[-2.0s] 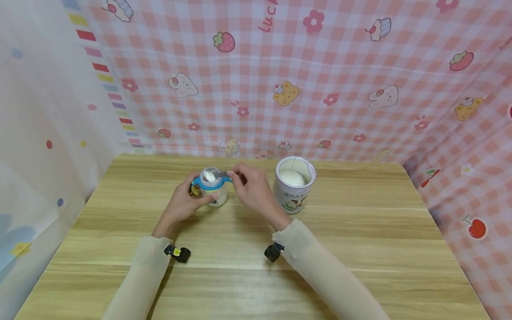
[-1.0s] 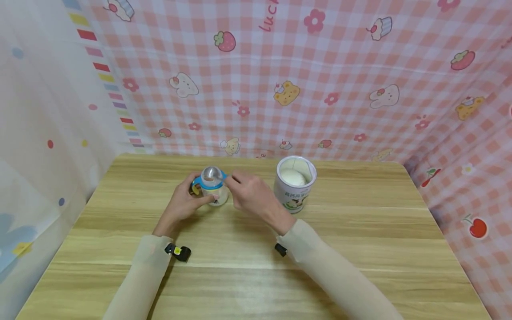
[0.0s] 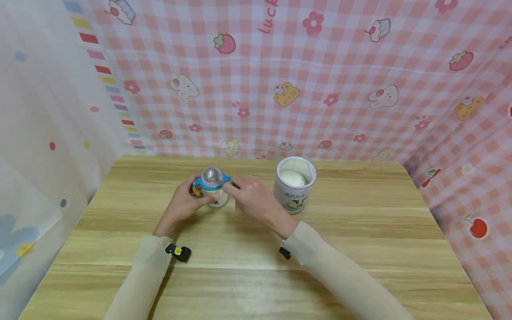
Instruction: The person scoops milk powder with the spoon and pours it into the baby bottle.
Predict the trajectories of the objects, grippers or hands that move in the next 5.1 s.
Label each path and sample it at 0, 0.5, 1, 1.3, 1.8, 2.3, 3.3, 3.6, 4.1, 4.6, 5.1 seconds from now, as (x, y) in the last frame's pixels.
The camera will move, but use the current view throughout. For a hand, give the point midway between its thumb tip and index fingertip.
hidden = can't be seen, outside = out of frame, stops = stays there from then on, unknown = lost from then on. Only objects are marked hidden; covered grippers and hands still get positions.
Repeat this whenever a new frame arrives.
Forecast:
metal measuring spoon: (220, 180) (222, 177) (224, 176) (226, 173) (236, 168) (252, 163) (294, 158) (302, 161) (303, 166) stops
left hand: (214, 186) (214, 186) (214, 186) (214, 186) (212, 178) (210, 169) (239, 166) (249, 167) (264, 173) (275, 179) (286, 180)
right hand: (232, 190) (232, 185) (235, 177) (240, 174) (252, 169) (268, 162) (308, 158) (315, 161) (314, 166) (310, 168) (306, 172)

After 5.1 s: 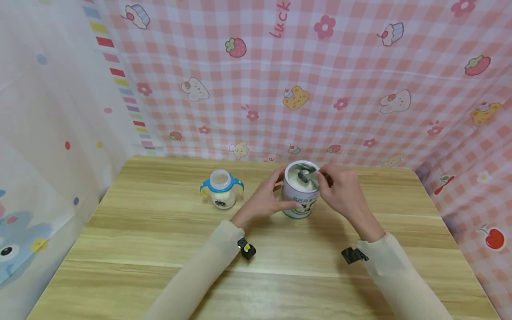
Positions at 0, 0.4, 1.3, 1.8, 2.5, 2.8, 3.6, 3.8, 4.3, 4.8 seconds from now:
metal measuring spoon: (311, 174) (310, 176) (307, 184) (303, 185) (302, 181) (302, 180) (308, 178) (309, 177) (313, 174) (314, 174)
right hand: (314, 175) (313, 179) (310, 183) (302, 183) (302, 179) (306, 176) (318, 173) (321, 171) (325, 170) (327, 170)

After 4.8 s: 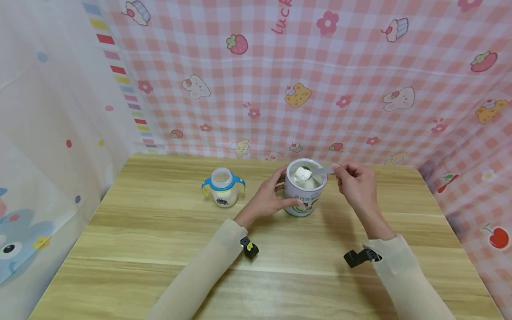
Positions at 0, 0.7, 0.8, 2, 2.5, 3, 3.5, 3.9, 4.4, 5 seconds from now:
metal measuring spoon: (316, 172) (318, 170) (318, 170) (289, 158) (270, 156) (255, 160) (242, 165) (235, 167) (232, 172) (231, 175)
left hand: (295, 183) (294, 181) (293, 180) (248, 160) (226, 164) (219, 172) (221, 179) (224, 185) stops
right hand: (330, 168) (331, 169) (331, 168) (305, 157) (285, 157) (271, 159) (256, 163) (248, 166) (243, 170) (239, 174)

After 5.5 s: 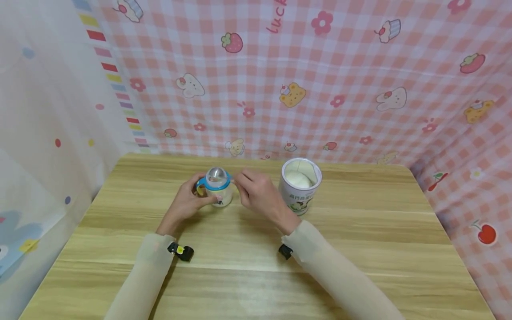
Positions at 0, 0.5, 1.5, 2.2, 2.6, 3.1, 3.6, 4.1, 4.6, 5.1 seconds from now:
metal measuring spoon: (226, 176) (225, 179) (228, 177) (230, 175) (239, 168) (262, 163) (290, 162) (307, 166) (303, 174) (302, 176)
right hand: (234, 181) (238, 185) (239, 182) (243, 175) (254, 168) (278, 162) (305, 160) (319, 163) (310, 170) (307, 171)

